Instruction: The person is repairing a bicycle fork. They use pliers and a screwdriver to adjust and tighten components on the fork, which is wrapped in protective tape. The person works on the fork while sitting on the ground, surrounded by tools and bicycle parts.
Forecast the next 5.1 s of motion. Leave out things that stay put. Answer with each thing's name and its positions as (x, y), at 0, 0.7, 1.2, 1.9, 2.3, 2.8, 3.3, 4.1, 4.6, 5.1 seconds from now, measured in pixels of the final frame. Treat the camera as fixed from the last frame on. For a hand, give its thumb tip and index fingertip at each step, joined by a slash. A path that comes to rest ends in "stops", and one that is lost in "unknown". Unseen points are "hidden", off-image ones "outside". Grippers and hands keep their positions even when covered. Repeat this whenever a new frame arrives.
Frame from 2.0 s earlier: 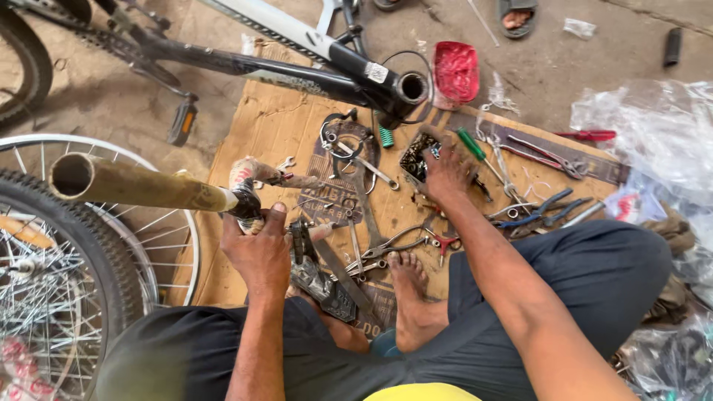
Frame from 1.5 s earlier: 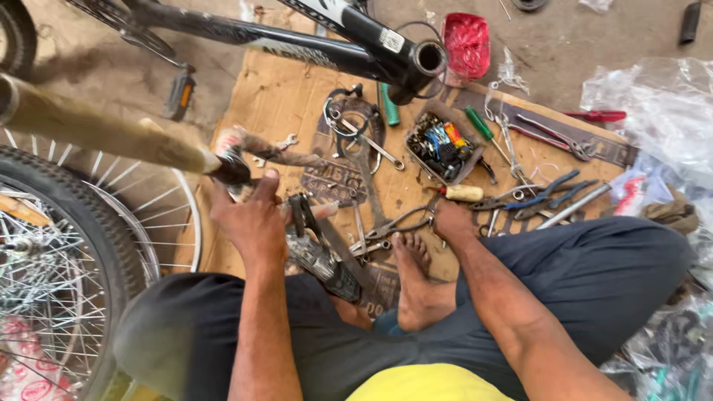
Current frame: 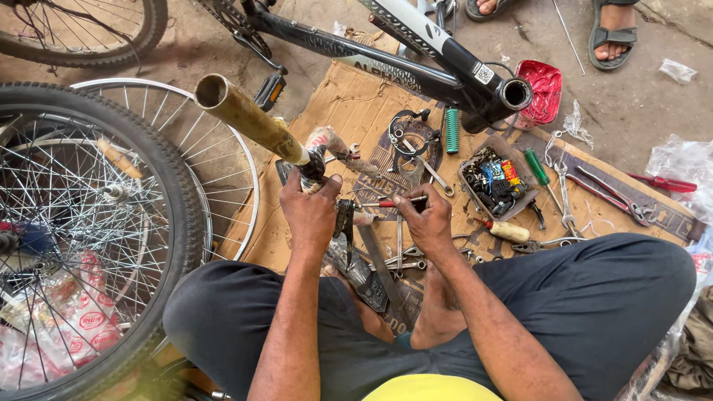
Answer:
right hand: (397, 199)/(405, 201) (391, 209)/(403, 202) (406, 207)/(407, 194) (399, 202)/(404, 193) (403, 204)/(407, 196) (396, 214)/(402, 200) (405, 219)/(399, 206) (397, 206)/(399, 190) (391, 218)/(386, 213) (417, 227)/(422, 211)

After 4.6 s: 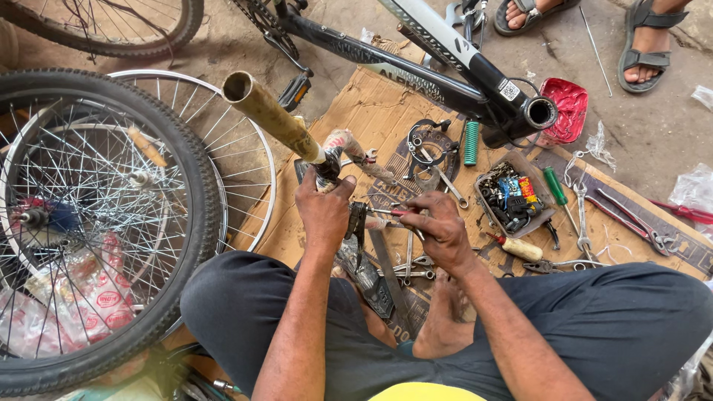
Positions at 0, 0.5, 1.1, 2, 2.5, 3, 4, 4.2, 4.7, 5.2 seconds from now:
tape-wrapped bicycle fork: (328, 167) (336, 171) (341, 172) (340, 170) (347, 170) (350, 171) (349, 173) (347, 171) (338, 174) (334, 167)
red three-way Y wrench: (405, 213) (412, 221) (412, 224) (409, 222) (408, 227) (408, 229) (405, 227) (409, 223) (403, 229) (401, 230)
left hand: (351, 178)/(339, 173) (358, 181)/(343, 168) (361, 180)/(346, 161) (359, 181)/(345, 162) (364, 183)/(350, 159) (365, 180)/(351, 156) (362, 184)/(347, 156) (365, 184)/(349, 163) (358, 182)/(342, 165) (356, 184)/(341, 171)
right hand: (405, 223)/(400, 217) (431, 234)/(436, 218) (419, 214)/(417, 235) (426, 233)/(432, 222) (418, 224)/(420, 222) (409, 233)/(407, 231) (409, 219)/(411, 243) (417, 227)/(423, 230) (395, 220)/(399, 217) (407, 247)/(413, 223)

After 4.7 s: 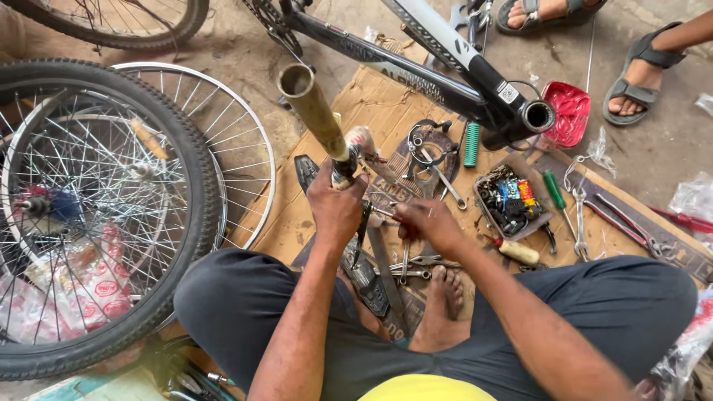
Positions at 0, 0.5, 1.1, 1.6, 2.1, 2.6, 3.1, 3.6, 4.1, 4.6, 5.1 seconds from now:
tape-wrapped bicycle fork: (344, 165) (341, 158) (345, 168) (344, 155) (345, 160) (343, 158) (350, 160) (344, 152) (339, 156) (343, 159) (322, 153)
red three-way Y wrench: (405, 223) (403, 224) (400, 225) (403, 222) (406, 220) (402, 214) (392, 212) (403, 217) (399, 215) (393, 211) (403, 259)
left hand: (364, 173)/(349, 156) (362, 175)/(347, 162) (363, 175)/(352, 158) (363, 167)/(352, 153) (364, 171)/(353, 155) (361, 170)/(350, 152) (370, 174)/(360, 158) (361, 165)/(350, 148) (356, 165)/(346, 150) (359, 169)/(351, 153) (346, 161)/(334, 163)
right hand: (397, 213)/(401, 211) (409, 241)/(416, 217) (405, 207)/(401, 223) (395, 233)/(400, 215) (393, 225)/(393, 214) (387, 219)/(385, 205) (389, 205)/(387, 214) (430, 238)/(435, 216) (388, 236)/(395, 206) (389, 206)/(390, 214) (394, 261)/(392, 241)

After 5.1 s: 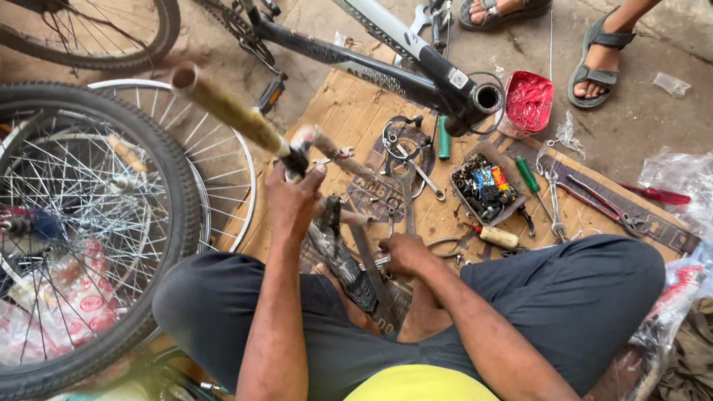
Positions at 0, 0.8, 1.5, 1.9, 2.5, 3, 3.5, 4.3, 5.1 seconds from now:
tape-wrapped bicycle fork: (295, 159) (293, 173) (296, 176) (297, 171) (300, 169) (313, 172) (324, 177) (312, 172) (324, 177)
red three-way Y wrench: (388, 260) (353, 259) (381, 283) (395, 212) (378, 218) (371, 223) (377, 226) (382, 223) (385, 221)
left hand: (319, 165)/(309, 168) (319, 170)/(311, 179) (320, 172)/(311, 182) (323, 173)/(315, 184) (327, 173)/(318, 181) (339, 178)/(327, 185) (348, 181)/(335, 163) (340, 177)/(331, 174) (351, 184)/(340, 167)
right hand: (379, 262)/(376, 243) (344, 262)/(330, 256) (382, 276)/(379, 269) (396, 219)/(395, 215) (380, 225)/(376, 218) (366, 231)/(364, 216) (377, 216)/(366, 225) (369, 226)/(367, 213) (372, 221)/(368, 220)

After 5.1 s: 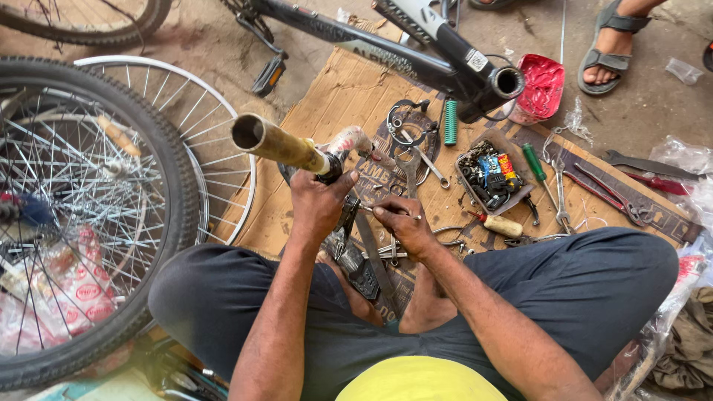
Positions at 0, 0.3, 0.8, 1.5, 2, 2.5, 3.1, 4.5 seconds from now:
tape-wrapped bicycle fork: (329, 168) (312, 168) (315, 158) (327, 147) (316, 150) (310, 170) (321, 171) (353, 166)
red three-way Y wrench: (389, 212) (382, 221) (421, 225) stops
black brake lever: (533, 208) (533, 208) (543, 202) (553, 196) (477, 177) (409, 188) (393, 190) (390, 180)
left hand: (356, 175)/(345, 157) (338, 168)/(326, 165) (346, 167)/(332, 158) (355, 153)/(341, 151) (344, 163)/(334, 167) (334, 181)/(324, 159) (335, 183)/(330, 159) (352, 174)/(350, 167)
right hand: (376, 212)/(372, 211) (376, 227)/(366, 208) (547, 166)/(553, 160) (547, 190)/(541, 207) (462, 192)/(460, 169) (405, 193)/(402, 176) (409, 196)/(400, 177) (422, 170)/(421, 168)

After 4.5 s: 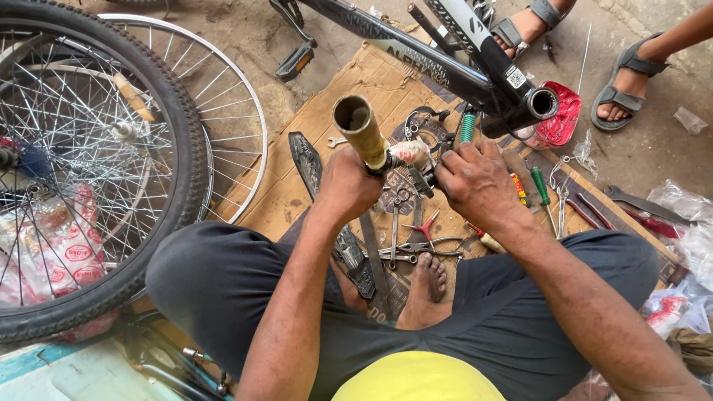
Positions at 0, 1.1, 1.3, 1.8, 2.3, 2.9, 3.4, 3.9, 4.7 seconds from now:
tape-wrapped bicycle fork: (382, 162) (312, 152) (312, 152) (309, 155) (320, 152) (326, 152) (328, 154) (331, 164) (341, 104)
black brake lever: (421, 180) (376, 165) (374, 163) (370, 165) (378, 164) (379, 164) (391, 165) (388, 180) hidden
left hand: (380, 169)/(379, 162) (338, 172)/(330, 168) (336, 173)/(328, 169) (333, 175)/(328, 173) (344, 170)/(335, 163) (351, 169)/(343, 157) (347, 173)/(342, 164) (330, 166)/(342, 154) (361, 164)/(357, 149)
right hand: (449, 176)/(448, 174) (387, 180)/(388, 168) (378, 182)/(375, 169) (373, 182)/(375, 163) (382, 179)/(379, 157) (381, 178)/(378, 157) (385, 174)/(383, 170) (392, 181)/(387, 167) (361, 177)/(358, 158)

